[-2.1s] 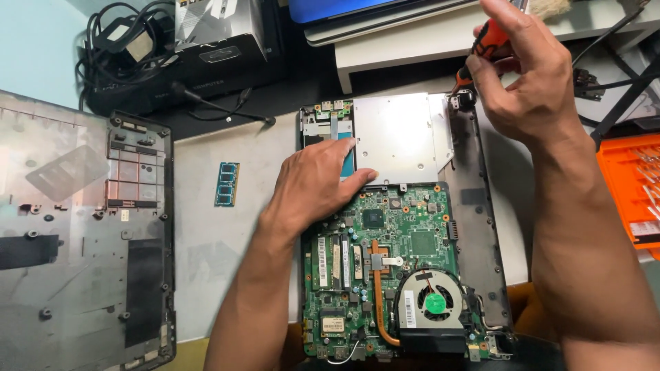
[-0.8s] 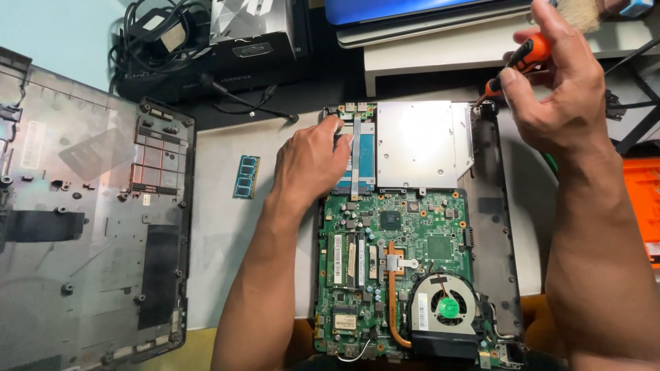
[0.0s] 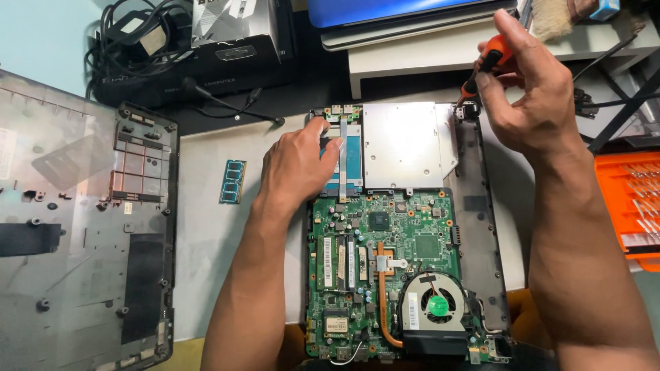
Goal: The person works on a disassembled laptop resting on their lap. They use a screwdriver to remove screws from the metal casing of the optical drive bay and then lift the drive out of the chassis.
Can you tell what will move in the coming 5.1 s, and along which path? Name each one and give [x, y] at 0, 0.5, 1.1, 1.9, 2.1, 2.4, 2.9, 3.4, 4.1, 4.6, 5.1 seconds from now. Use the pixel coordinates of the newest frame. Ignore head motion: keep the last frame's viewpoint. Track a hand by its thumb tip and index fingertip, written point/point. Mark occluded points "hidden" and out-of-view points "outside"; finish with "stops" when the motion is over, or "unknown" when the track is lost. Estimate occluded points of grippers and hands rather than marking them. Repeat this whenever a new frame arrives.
orange and black screwdriver: [482, 71] [486, 72] [485, 72] [487, 73] [489, 73] [489, 73] [487, 72] [490, 72] [489, 66] [487, 71] [525, 53]
right hand: [480, 76]/[495, 17] [485, 70]/[494, 24] [479, 76]/[498, 17] [482, 75]/[503, 12] [474, 76]/[499, 18] [473, 78]/[501, 16] [469, 79]/[496, 20] [483, 72]/[501, 21] [482, 72]/[507, 13] [480, 67]/[492, 33] [515, 58]/outside

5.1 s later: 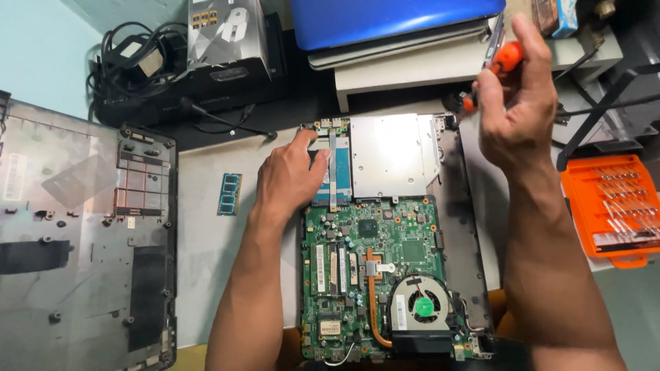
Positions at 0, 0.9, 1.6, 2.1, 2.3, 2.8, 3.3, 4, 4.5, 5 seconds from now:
orange and black screwdriver: [492, 75] [431, 141] [442, 135] [422, 160] [419, 162] [416, 158] [416, 158] [420, 158] [421, 150] [487, 95]
silver optical drive: [394, 156] [394, 156] [387, 142] [382, 136] [383, 140] [378, 148] [371, 154] [367, 153] [365, 143] [379, 149]
left hand: [324, 152]/[312, 137] [316, 148]/[297, 175] [355, 135]/[353, 124] [359, 140]/[354, 122] [363, 145]/[355, 124] [362, 142]/[355, 126] [360, 138]/[353, 129] [358, 208]/[351, 129] [358, 195]/[352, 144] [348, 120]/[344, 113]
right hand: [484, 79]/[506, 28] [401, 149]/[422, 138] [423, 170]/[421, 122] [413, 218]/[407, 128] [412, 215]/[408, 137] [414, 214]/[394, 136] [416, 217]/[398, 139] [417, 216]/[403, 123] [418, 203]/[400, 120] [444, 102]/[471, 86]

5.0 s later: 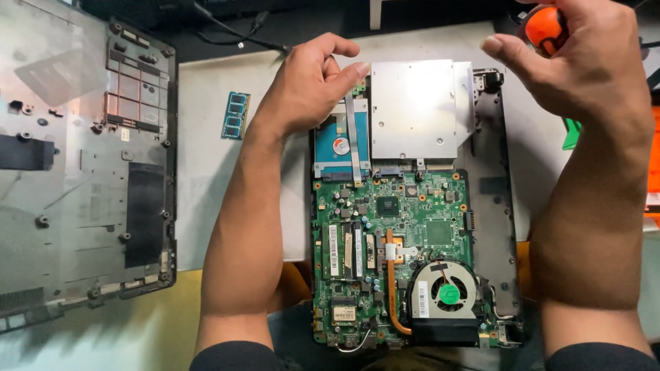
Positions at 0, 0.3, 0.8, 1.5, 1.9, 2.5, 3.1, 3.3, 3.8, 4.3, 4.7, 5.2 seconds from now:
orange and black screwdriver: [547, 33] [520, 48] [461, 98] [437, 99] [440, 101] [495, 74] [511, 61] [578, 14] [558, 24] [551, 31] [537, 36] [449, 126]
left hand: [365, 69]/[359, 59] [360, 18]/[377, 45] [377, 31]/[421, 61] [412, 65]/[431, 55] [429, 97]/[432, 42] [440, 99]/[446, 88] [431, 83]/[429, 87] [428, 80]/[428, 84] [434, 87]/[434, 90] [433, 88]/[431, 89] [430, 85]/[428, 86] [426, 130]/[432, 124]
right hand: [487, 44]/[524, 20] [481, 51]/[492, 44] [424, 107]/[430, 92] [414, 110]/[434, 111] [411, 111]/[421, 109] [449, 83]/[451, 90] [517, 53]/[505, 24] [634, 8]/outside [618, 13]/outside [586, 37]/outside [545, 57]/outside [446, 163]/[431, 101]

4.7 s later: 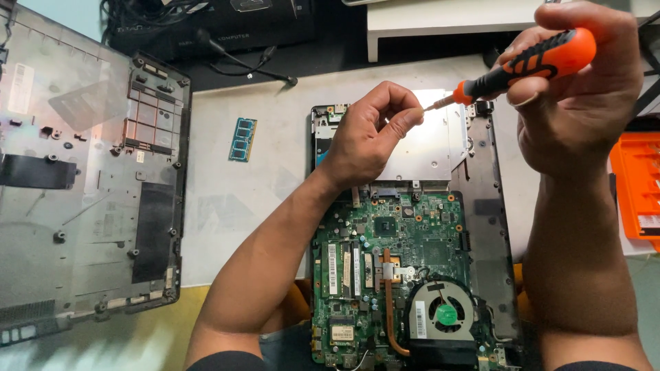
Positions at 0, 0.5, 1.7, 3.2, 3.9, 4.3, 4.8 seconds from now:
orange and black screwdriver: [510, 74] [437, 152] [434, 164] [430, 168] [432, 170] [437, 173] [447, 172]
left hand: [419, 115]/[418, 116] [418, 155]/[424, 149] [411, 196]/[424, 174] [419, 193]/[434, 179] [418, 196]/[427, 182] [419, 197]/[424, 184] [435, 202]/[434, 174]
right hand: [518, 93]/[547, 17] [435, 187]/[419, 130] [431, 209]/[418, 149] [440, 185]/[409, 149] [437, 200]/[407, 158] [442, 201]/[418, 163] [436, 224]/[414, 165]

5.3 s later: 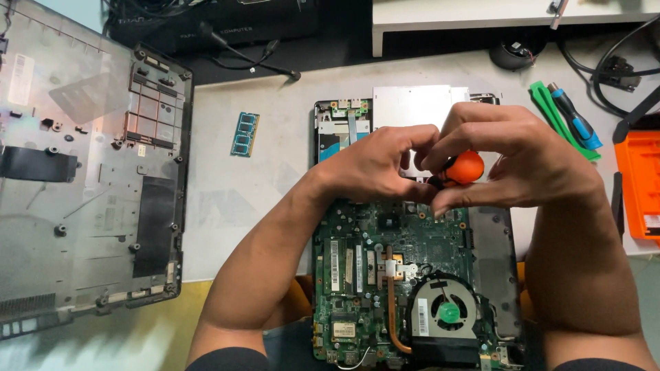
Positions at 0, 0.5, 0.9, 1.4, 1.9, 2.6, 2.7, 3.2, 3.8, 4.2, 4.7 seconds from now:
orange and black screwdriver: [458, 170] [457, 175] [456, 172] [450, 170] [447, 175] [447, 175] [447, 175] [449, 179] [451, 172] [566, 42] [495, 88]
silver optical drive: [415, 111] [415, 111] [415, 111] [415, 111] [415, 111] [415, 111] [415, 111] [415, 111] [415, 111] [428, 133] [431, 133]
left hand: [439, 199]/[438, 172] [437, 199]/[438, 172] [440, 204]/[442, 172] [434, 196]/[439, 174] [433, 202]/[432, 176] [433, 200]/[433, 176] [434, 196]/[433, 180] [432, 201]/[431, 182] [418, 195]/[430, 161] [406, 187]/[403, 82] [407, 189]/[414, 88]
right hand: [447, 219]/[434, 172] [454, 220]/[435, 165] [458, 217]/[436, 167] [457, 210]/[433, 163] [456, 205]/[437, 166] [455, 207]/[433, 164] [457, 206]/[435, 167] [459, 212]/[438, 172] [459, 201]/[434, 162] [547, 52]/[546, 7] [472, 105]/[478, 76]

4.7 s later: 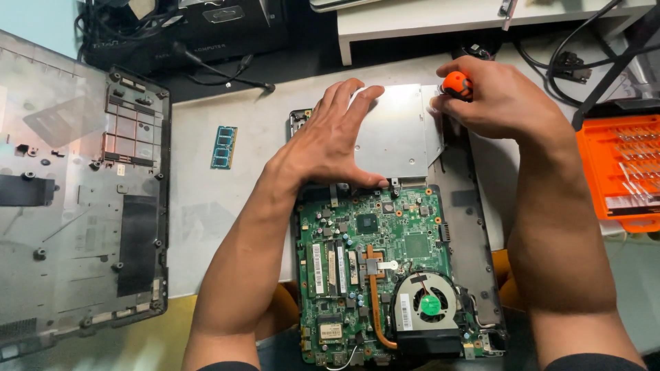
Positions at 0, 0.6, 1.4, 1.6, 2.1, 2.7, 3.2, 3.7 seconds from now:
orange and black screwdriver: [458, 87] [491, 66] [486, 85] [466, 89] [425, 47] [417, 42] [454, 21] [431, 27]
silver optical drive: [397, 131] [399, 92] [388, 80] [372, 82] [352, 51] [352, 40] [364, 38] [388, 54]
left hand: [384, 187]/[383, 91] [400, 161]/[364, 55] [333, 89]/[352, 57] [324, 86]/[343, 60] [316, 39]/[330, 31] [334, 74]/[319, 57] [336, 59]/[322, 44] [359, 70]/[350, 55]
right hand: [438, 103]/[443, 76] [447, 74]/[474, 79] [442, 82]/[460, 62] [426, 81]/[441, 64] [404, 52]/[421, 36] [398, 46]/[410, 30] [422, 23]/[427, 10] [423, 23]/[417, 17]

